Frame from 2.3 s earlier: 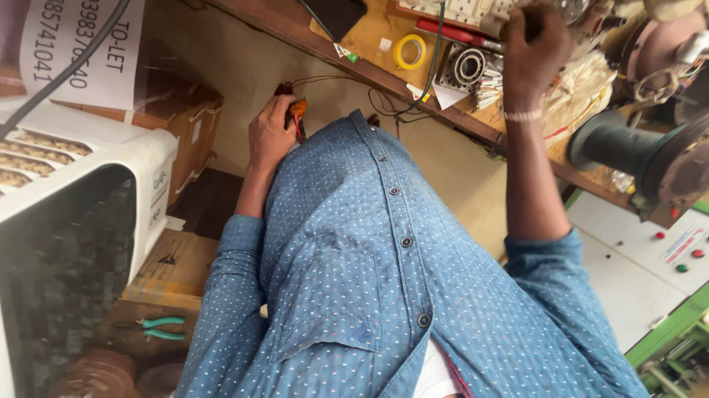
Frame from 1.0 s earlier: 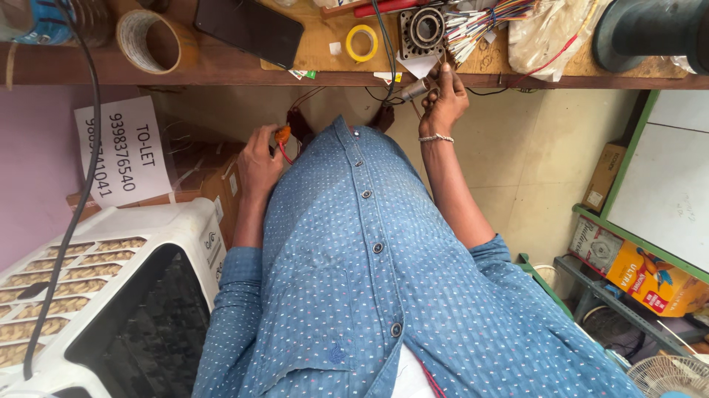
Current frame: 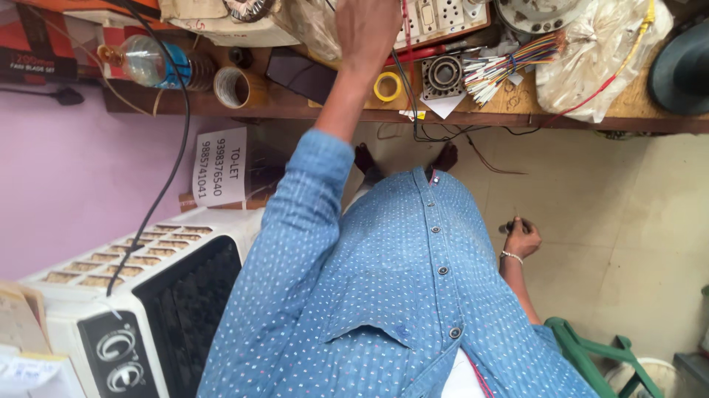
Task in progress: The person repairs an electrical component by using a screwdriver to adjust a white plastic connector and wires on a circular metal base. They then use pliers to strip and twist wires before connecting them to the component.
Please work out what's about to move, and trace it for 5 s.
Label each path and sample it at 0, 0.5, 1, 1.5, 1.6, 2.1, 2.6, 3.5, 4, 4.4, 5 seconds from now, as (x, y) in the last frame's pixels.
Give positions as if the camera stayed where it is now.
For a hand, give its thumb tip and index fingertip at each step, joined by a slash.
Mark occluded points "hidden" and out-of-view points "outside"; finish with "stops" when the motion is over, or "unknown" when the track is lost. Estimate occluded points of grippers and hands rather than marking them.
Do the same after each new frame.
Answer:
white cylindrical capacitor with leads: (507, 228) (516, 212) (556, 278) (598, 310) (639, 317) outside outside outside outside outside outside
right hand: (520, 205)/(522, 207) (523, 200)/(520, 200) (614, 285)/(610, 274) outside outside outside outside outside outside outside outside

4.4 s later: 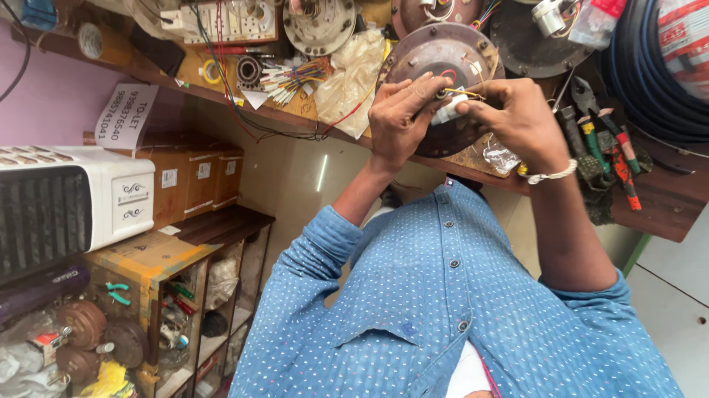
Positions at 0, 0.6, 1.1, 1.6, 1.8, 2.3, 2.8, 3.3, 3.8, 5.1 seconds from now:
white cylindrical capacitor with leads: (450, 109) (440, 115) (442, 114) (433, 109) (431, 104) (417, 96) (419, 93) (427, 109) (438, 103) (435, 106)
left hand: (440, 100)/(445, 78) (442, 102)/(450, 85) (448, 115)/(450, 78) (445, 130)/(443, 78) (435, 123)/(447, 73) (411, 132)/(412, 121) (423, 126)/(428, 114) (437, 114)/(446, 89) (450, 116)/(457, 104) (448, 117)/(455, 105)
right hand: (462, 107)/(459, 100) (475, 110)/(468, 83) (462, 119)/(463, 108) (466, 114)/(469, 109) (483, 101)/(480, 108) (484, 124)/(480, 122) (461, 87)/(454, 97) (469, 123)/(453, 124) (451, 121)/(438, 130) (503, 133)/(499, 140)

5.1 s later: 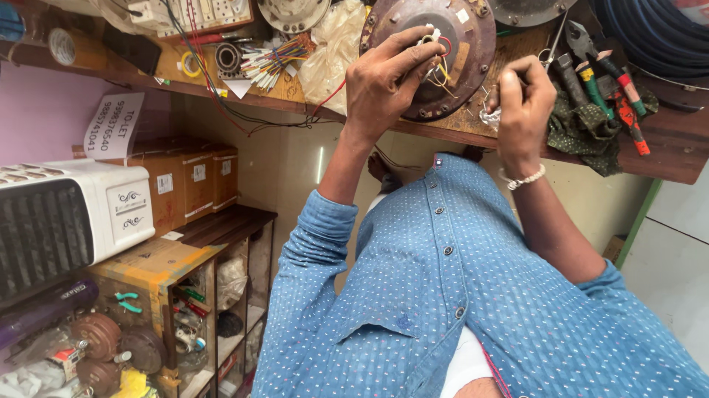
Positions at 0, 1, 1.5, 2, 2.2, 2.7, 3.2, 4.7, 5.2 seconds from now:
white cylindrical capacitor with leads: (419, 50) (405, 56) (398, 41) (401, 46) (402, 49) (397, 39) (398, 41) (395, 38) (402, 41)
left hand: (434, 61)/(440, 45) (428, 107)/(428, 95) (395, 98)/(393, 91) (406, 103)/(407, 96) (413, 97)/(414, 93) (430, 65)/(429, 47) (426, 77)/(441, 54) (434, 75)/(442, 58) (427, 79)/(443, 56)
right hand: (496, 74)/(493, 83) (467, 99)/(466, 108) (408, 83)/(412, 81) (430, 74)/(429, 75) (463, 48)/(460, 61) (450, 70)/(458, 65) (451, 64)/(456, 57) (443, 79)/(458, 58) (461, 66)/(453, 79)

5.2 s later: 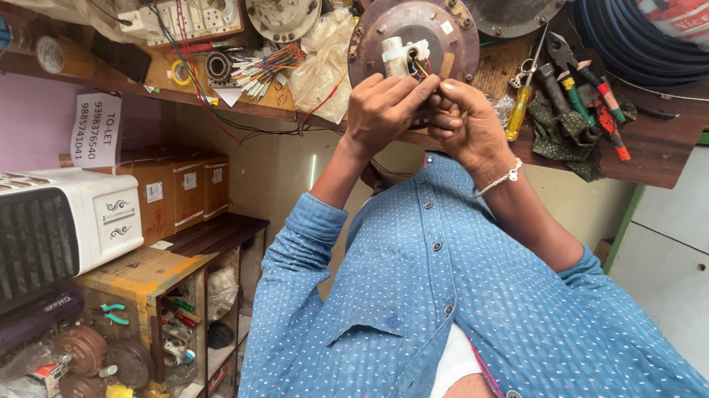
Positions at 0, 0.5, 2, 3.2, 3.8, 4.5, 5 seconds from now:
left hand: (419, 94)/(434, 73) (420, 95)/(432, 77) (423, 98)/(432, 80) (418, 91)/(427, 75) (420, 92)/(425, 76) (418, 90)/(418, 76) (430, 91)/(430, 66)
right hand: (452, 82)/(445, 94) (437, 90)/(445, 83) (443, 86)/(447, 80) (438, 83)/(448, 79) (440, 80)/(440, 85) (443, 86)/(447, 73) (441, 69)/(449, 69)

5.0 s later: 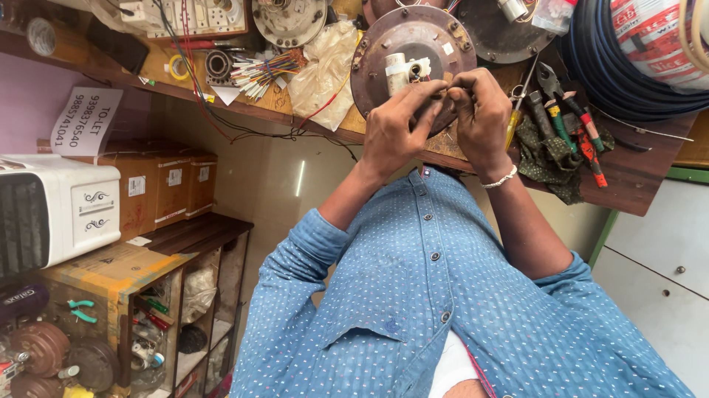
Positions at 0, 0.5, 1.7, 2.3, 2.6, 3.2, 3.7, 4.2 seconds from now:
white cylindrical capacitor with leads: (397, 73) (400, 69) (400, 66) (400, 57) (401, 56) (403, 58) (397, 73) (401, 78)
left hand: (438, 105)/(441, 82) (438, 104)/(434, 92) (423, 113)/(424, 88) (420, 99)/(423, 86) (421, 97)/(423, 85) (411, 90)/(411, 82) (381, 60)/(386, 55) (437, 81)/(418, 40)
right hand: (450, 86)/(456, 87) (445, 93)/(451, 93) (456, 100)/(449, 91) (436, 101)/(434, 86) (432, 99)/(434, 87) (446, 89)/(447, 86) (483, 81)/(482, 73) (482, 89)/(475, 71)

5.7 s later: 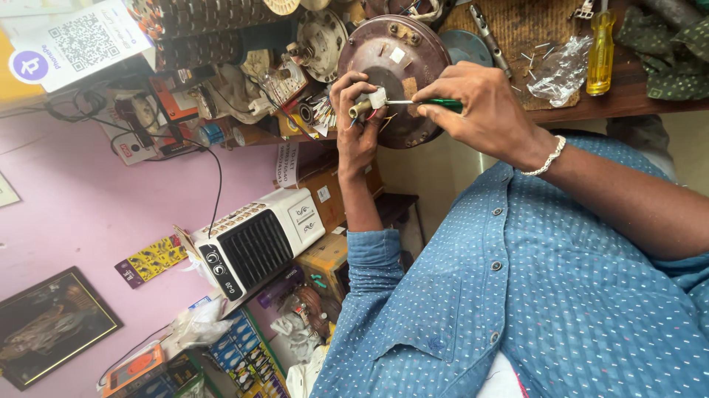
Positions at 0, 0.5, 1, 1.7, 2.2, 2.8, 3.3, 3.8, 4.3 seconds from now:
green-handled screwdriver: (434, 103) (431, 99) (430, 94) (420, 93) (418, 88) (422, 87) (415, 89) (432, 88) (411, 89)
left hand: (388, 105)/(374, 87) (387, 105)/(373, 88) (387, 107)/(373, 90) (387, 107)/(374, 89) (386, 104)/(374, 88) (385, 103)/(374, 87) (387, 103)/(375, 86) (379, 98)/(361, 79) (374, 103)/(358, 82)
right hand: (422, 111)/(419, 97) (421, 106)/(418, 92) (406, 98)/(418, 88) (407, 105)/(430, 85) (404, 102)/(390, 60) (411, 97)/(433, 79) (405, 93)/(412, 73) (407, 102)/(417, 74) (385, 96)/(393, 84)

